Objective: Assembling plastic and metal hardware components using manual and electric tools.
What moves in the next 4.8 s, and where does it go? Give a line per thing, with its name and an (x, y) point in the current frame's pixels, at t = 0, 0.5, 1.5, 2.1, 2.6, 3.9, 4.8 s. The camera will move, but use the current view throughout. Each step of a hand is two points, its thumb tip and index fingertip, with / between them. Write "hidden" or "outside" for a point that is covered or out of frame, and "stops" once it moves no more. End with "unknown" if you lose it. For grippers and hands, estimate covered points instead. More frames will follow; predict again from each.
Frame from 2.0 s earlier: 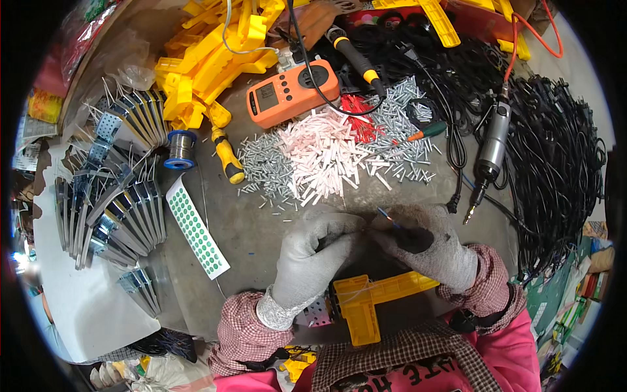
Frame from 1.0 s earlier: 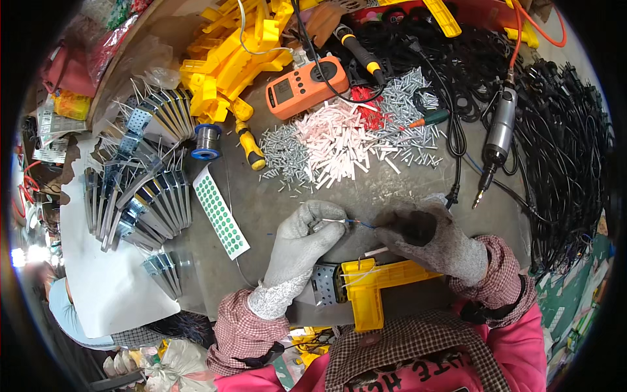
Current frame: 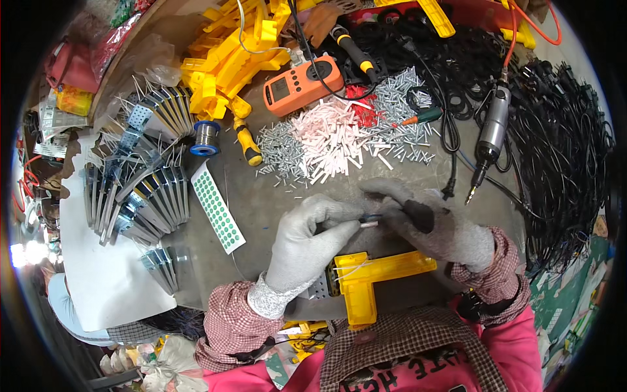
yellow plastic housing with metal plate: (354, 273) (354, 273) (367, 284) (351, 278) (365, 269) (362, 269) (358, 281)
black power cord: (387, 216) (387, 228) hidden hidden hidden hidden hidden
indicator light with red leads: hidden hidden (384, 218) (375, 219) (371, 243) (365, 235) hidden
left hand: (356, 232)/(360, 218) (339, 223)/(338, 231) (353, 249)/(378, 238) (359, 208)/(362, 204) (347, 277)/(350, 271) (357, 245)/(352, 216) (354, 255)/(353, 228)
right hand: (386, 225)/(372, 211) (381, 233)/(371, 209) (399, 167)/(387, 174) (391, 212)/(388, 202) (381, 252)/(377, 234) (370, 237)/(365, 228) (374, 245)/(367, 237)

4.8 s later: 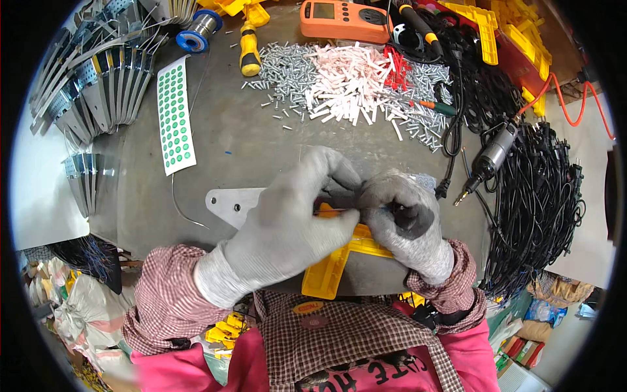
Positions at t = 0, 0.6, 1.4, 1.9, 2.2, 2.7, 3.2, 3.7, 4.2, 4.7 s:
yellow plastic housing with metal plate: (335, 251) (330, 227) (336, 237) (336, 237) (340, 241) (332, 228) (344, 224) (343, 229) (342, 235) (332, 202)
black power cord: hidden hidden hidden hidden hidden (402, 194) (405, 190) (389, 185) (381, 188) (377, 186)
indicator light with red leads: hidden hidden (358, 202) (357, 203) (346, 193) (326, 177) (357, 198) hidden hidden hidden
left hand: (341, 217)/(351, 183) (338, 212)/(361, 187) (331, 203)/(354, 176) (333, 200)/(355, 181) (332, 207)/(360, 173) (268, 202)/(291, 179) (326, 253)/(340, 241) (322, 226)/(338, 206) (326, 228)/(334, 200) (318, 229)/(334, 222)
right hand: (362, 212)/(360, 200) (365, 220)/(363, 191) (360, 219)/(362, 206) (364, 214)/(360, 200) (361, 215)/(356, 196) (358, 195)/(361, 201) (377, 195)/(363, 181) (385, 214)/(376, 192) (359, 224)/(355, 209) (356, 227)/(351, 209)

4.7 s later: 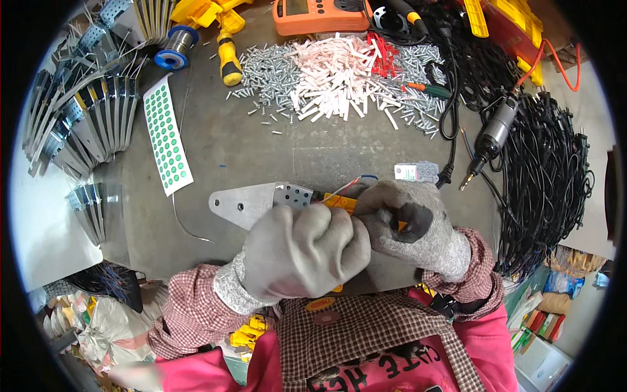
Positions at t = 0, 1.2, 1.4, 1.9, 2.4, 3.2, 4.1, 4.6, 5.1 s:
yellow plastic housing with metal plate: (335, 204) (336, 201) (356, 231) (346, 227) stops
black power cord: (380, 182) (381, 188) (382, 180) (430, 204) stops
black and yellow soldering iron: (408, 12) (408, 12) (408, 12) (408, 12) (515, 42) (438, 90) (438, 108) (432, 108) (453, 22)
solder wire on blue spool: (177, 48) (177, 48) (177, 48) (177, 48) (174, 44) (182, 44) (195, 50) (191, 52) (189, 54)
left hand: (325, 231)/(340, 223) (336, 228)/(361, 211) (329, 212)/(343, 178) (238, 238)/(253, 210) (271, 192)/(296, 188) (334, 188)/(350, 176) (334, 230)/(361, 205) (332, 231)/(358, 201) (371, 204)/(374, 175)
right hand: (364, 225)/(356, 207) (360, 232)/(356, 192) (365, 225)/(361, 196) (427, 130)/(419, 98) (506, 27)/(491, 26) (450, 64)/(430, 76) (448, 73)/(424, 86) (442, 72)/(419, 87) (446, 34)/(448, 18)

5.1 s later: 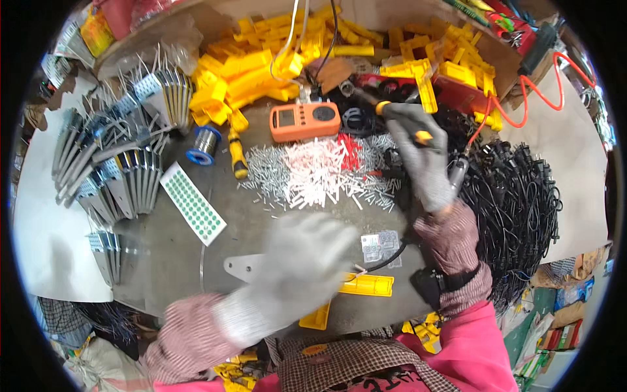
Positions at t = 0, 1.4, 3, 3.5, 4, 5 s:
yellow plastic housing with metal plate: (348, 285) (332, 274) (321, 253) (288, 247) (323, 251) (307, 255)
black power cord: (390, 259) (374, 258) (353, 240) (374, 235) (388, 231) (359, 248)
black and yellow soldering iron: (394, 115) (356, 107) stops
green and orange screwdriver: hidden hidden (372, 247) (380, 196) (384, 159) (384, 159)
white insulating sleeve: hidden (340, 243) (315, 222) hidden hidden hidden
left hand: (336, 261)/(337, 242) (321, 288)/(331, 280) (328, 288)/(323, 264) (393, 227)/(394, 176) (332, 257)/(326, 223) (312, 283)/(321, 265)
right hand: (390, 125)/(391, 111) (354, 246)/(353, 243) (336, 263)/(343, 246) (307, 250)/(304, 214) (394, 241)/(390, 218) (366, 263)/(348, 243)

